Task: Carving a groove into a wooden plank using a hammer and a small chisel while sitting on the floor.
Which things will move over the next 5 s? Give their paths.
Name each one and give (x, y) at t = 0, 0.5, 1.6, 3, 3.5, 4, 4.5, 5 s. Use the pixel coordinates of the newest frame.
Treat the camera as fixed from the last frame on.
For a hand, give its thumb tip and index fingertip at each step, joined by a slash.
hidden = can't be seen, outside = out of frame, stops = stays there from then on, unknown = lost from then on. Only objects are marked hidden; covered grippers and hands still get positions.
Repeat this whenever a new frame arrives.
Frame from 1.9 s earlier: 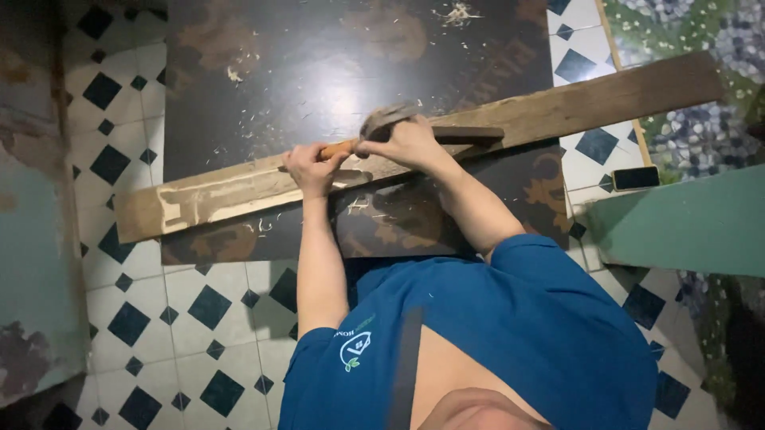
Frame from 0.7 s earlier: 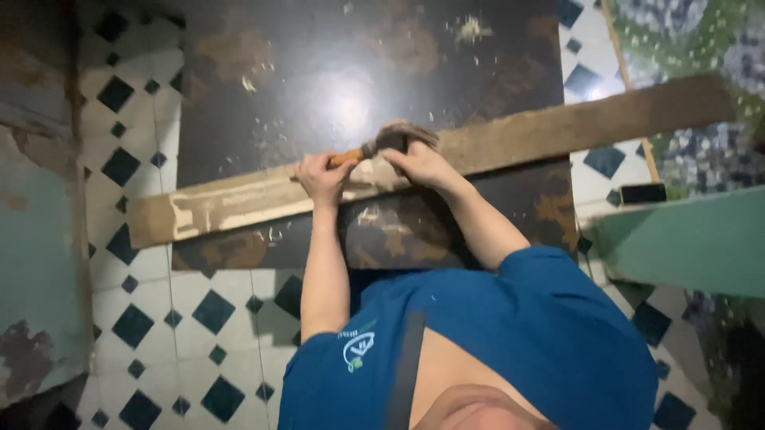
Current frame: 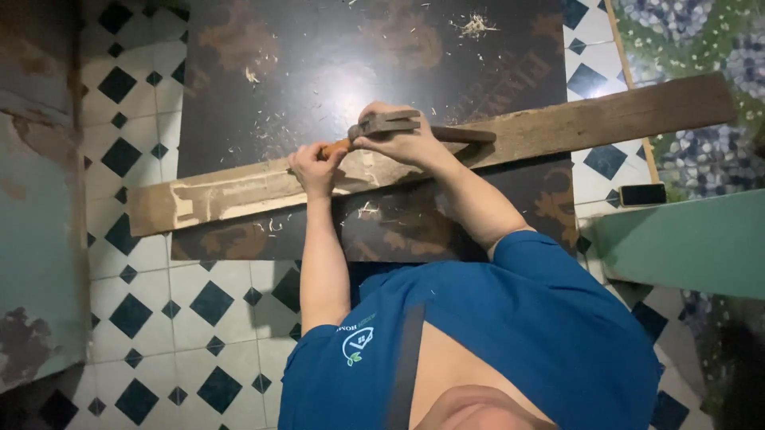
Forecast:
claw hammer with dark wooden handle: (385, 124) (382, 121) (394, 118) (377, 132) (377, 138) (384, 132) (377, 138) (385, 135)
left hand: (349, 148)/(331, 149) (338, 146)/(330, 151) (315, 141)/(325, 161) (315, 143)/(322, 165) (312, 150)/(320, 170) (308, 150)/(315, 171) (309, 149)/(314, 169) (301, 146)/(309, 159)
right hand: (349, 143)/(360, 121) (353, 142)/(358, 121) (362, 138)/(372, 120) (350, 154)/(355, 140) (349, 160)/(357, 148) (355, 154)/(361, 134) (353, 153)/(374, 147) (356, 150)/(360, 130)

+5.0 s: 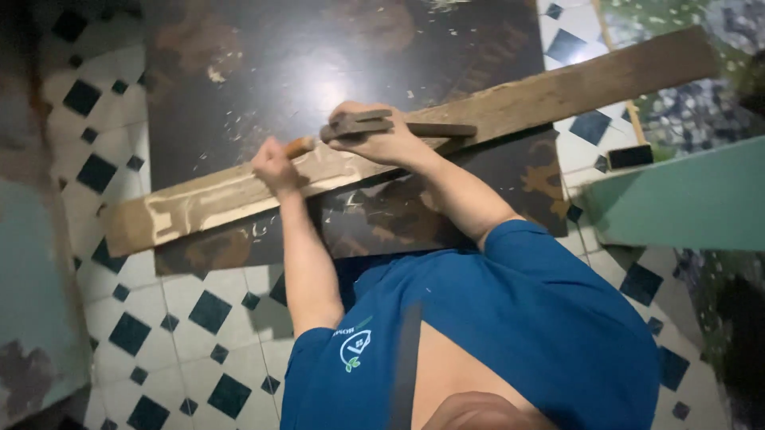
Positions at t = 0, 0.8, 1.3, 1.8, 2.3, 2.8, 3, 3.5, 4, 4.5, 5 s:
claw hammer with dark wooden handle: (356, 125) (355, 114) (361, 122) (370, 111) (380, 119) (380, 125) (378, 129) (372, 132) (362, 135) (363, 134) (344, 131)
small chisel with orange wooden handle: (287, 152) (291, 151) (302, 155) (307, 149) (311, 156) (319, 158) (317, 160) (313, 161) (303, 159) (291, 156) (289, 156)
left hand: (274, 145)/(284, 158) (274, 140)/(286, 158) (302, 131)/(308, 156) (305, 129)/(307, 148) (310, 140)/(311, 156) (319, 140)/(319, 151) (318, 142)/(317, 154) (313, 144)/(312, 156) (302, 144)/(304, 154) (286, 141)/(289, 156) (284, 138)/(286, 153)
right hand: (327, 144)/(330, 123) (327, 135)/(327, 113) (348, 139)/(339, 120) (350, 117)/(351, 107) (369, 123)/(367, 116) (367, 130)/(366, 127) (361, 130)/(370, 150) (354, 137)/(368, 156) (342, 147)/(358, 162) (343, 148)/(361, 164) (323, 139)/(339, 152)

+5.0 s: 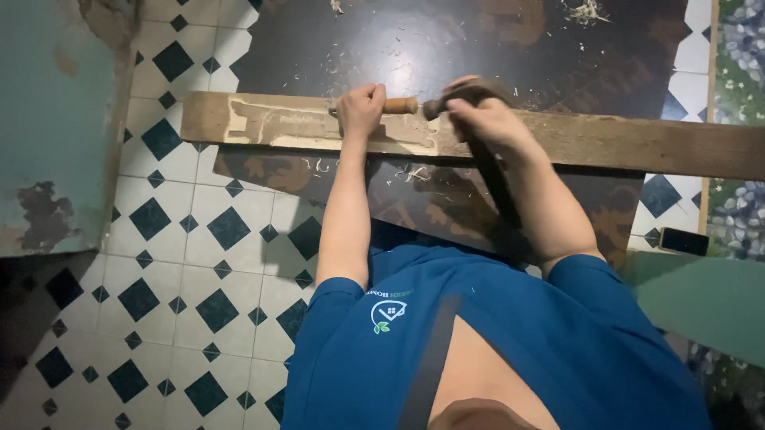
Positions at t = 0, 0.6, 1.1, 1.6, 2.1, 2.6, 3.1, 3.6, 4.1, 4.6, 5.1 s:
claw hammer with dark wooden handle: (469, 97) (464, 104) (439, 107) (466, 92) (436, 104) (447, 91) (442, 96) (435, 105) (483, 103) (516, 120) (506, 111)
small chisel with orange wooden handle: (378, 107) (357, 100) (374, 104) (373, 103) (373, 108) (366, 102) (364, 101) (356, 105) (394, 108) (387, 102) (403, 108)
left hand: (382, 88)/(376, 104) (361, 81)/(358, 100) (380, 84)/(377, 108) (377, 90)/(377, 100) (382, 101)/(378, 110) (372, 93)/(373, 101) (365, 89)/(360, 100) (360, 97)/(359, 107) (400, 94)/(399, 100) (403, 85)/(387, 108) (416, 91)/(402, 111)
right hand: (446, 97)/(452, 117) (439, 110)/(444, 123) (421, 111)/(426, 134) (448, 93)/(451, 107) (418, 105)/(424, 121) (436, 88)/(438, 103) (433, 94)/(428, 115) (420, 107)/(422, 127) (472, 99)/(471, 115) (498, 131)/(496, 102) (485, 127)/(485, 105)

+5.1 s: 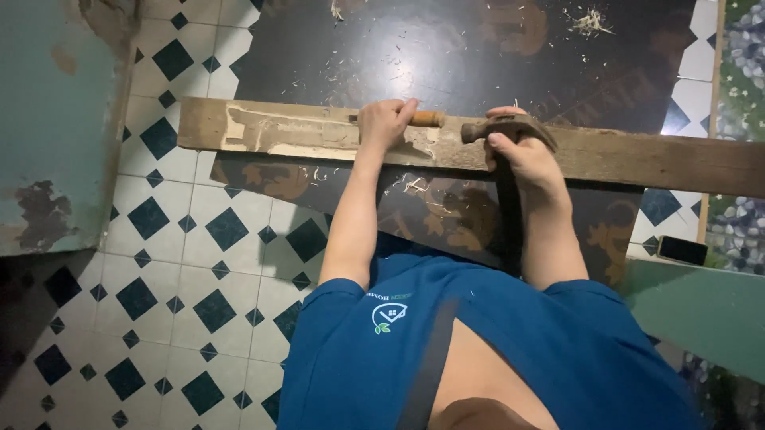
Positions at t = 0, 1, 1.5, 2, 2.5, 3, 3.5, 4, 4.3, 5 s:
claw hammer with dark wooden handle: (506, 128) (480, 115) (474, 112) (474, 106) (465, 106) (476, 111) (499, 113) (460, 105) (453, 100) (452, 100)
small chisel with orange wooden handle: (403, 118) (394, 114) (395, 116) (386, 109) (383, 108) (378, 98) (391, 107) (386, 112) (379, 114) (374, 113)
left hand: (416, 101)/(402, 121) (403, 95)/(393, 117) (401, 100)/(392, 118) (388, 93)/(387, 111) (385, 96)/(380, 115) (385, 78)/(377, 107) (409, 100)/(393, 109) (403, 99)/(390, 111) (390, 95)/(383, 113) (377, 92)/(375, 111)
right hand: (483, 143)/(485, 120) (465, 121)/(471, 136) (457, 110)/(465, 135) (456, 111)/(464, 126) (445, 112)/(454, 123) (456, 116)/(464, 138) (478, 119)/(483, 109) (439, 114)/(446, 131) (422, 110)/(437, 131) (432, 110)/(438, 134)

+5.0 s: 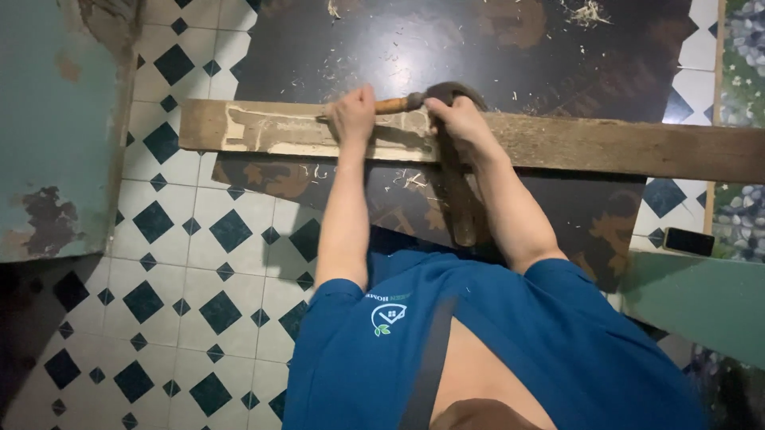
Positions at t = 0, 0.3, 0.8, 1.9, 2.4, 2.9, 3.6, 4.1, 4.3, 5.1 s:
claw hammer with dark wooden handle: (445, 93) (438, 95) (451, 97) (441, 91) (422, 87) (467, 101) (450, 117) (496, 112) (492, 105) (498, 109)
small chisel with orange wooden handle: (368, 110) (363, 115) (371, 106) (356, 107) (348, 110) (376, 115) (363, 113) (413, 112) (408, 108) (403, 120)
left hand: (371, 88)/(369, 108) (367, 94)/(366, 113) (370, 88)/(370, 105) (350, 86)/(348, 107) (349, 95)/(350, 108) (383, 94)/(377, 113) (362, 94)/(360, 109) (423, 89)/(413, 112) (414, 87)/(408, 111) (406, 104)/(402, 119)
right hand: (425, 104)/(431, 127) (415, 107)/(423, 123) (426, 106)/(435, 127) (421, 107)/(431, 117) (407, 101)/(415, 108) (444, 110)/(453, 118) (421, 130)/(433, 154) (478, 112)/(481, 129) (471, 112)/(478, 98) (476, 114)/(480, 136)

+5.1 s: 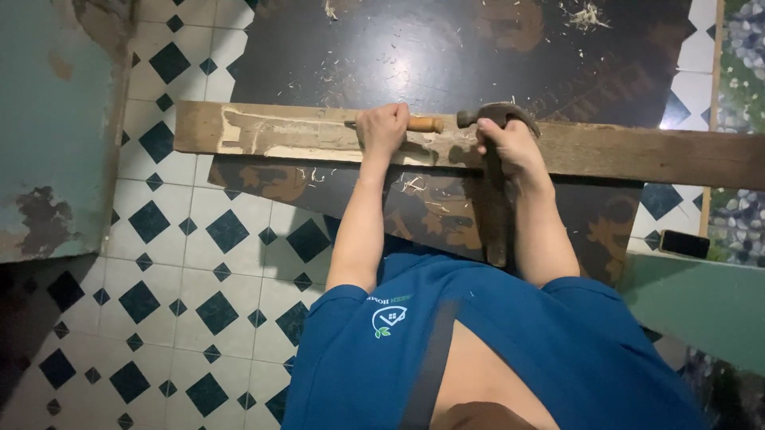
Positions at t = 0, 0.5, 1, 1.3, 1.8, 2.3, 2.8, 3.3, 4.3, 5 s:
claw hammer with dark wooden handle: (496, 115) (478, 119) (494, 117) (501, 128) (485, 116) (486, 105) (499, 120) (475, 123) (454, 121) (468, 95)
small chisel with orange wooden handle: (400, 123) (397, 125) (395, 123) (407, 118) (407, 120) (401, 116) (410, 113) (408, 116) (394, 113) (391, 109)
left hand: (404, 107)/(399, 122) (402, 110)/(398, 124) (400, 105)/(395, 121) (421, 104)/(412, 118) (426, 118)/(418, 116) (409, 104)/(404, 116) (424, 113)/(419, 105) (424, 118)/(416, 109) (408, 110)/(402, 106) (406, 109)/(399, 105)
right hand: (474, 119)/(478, 141) (456, 128)/(467, 153) (473, 126)/(477, 146) (481, 135)/(486, 134) (451, 125)/(478, 134) (457, 119)/(477, 133) (478, 131)/(481, 107) (454, 139)/(460, 114) (432, 138)/(445, 145) (447, 102)/(455, 121)

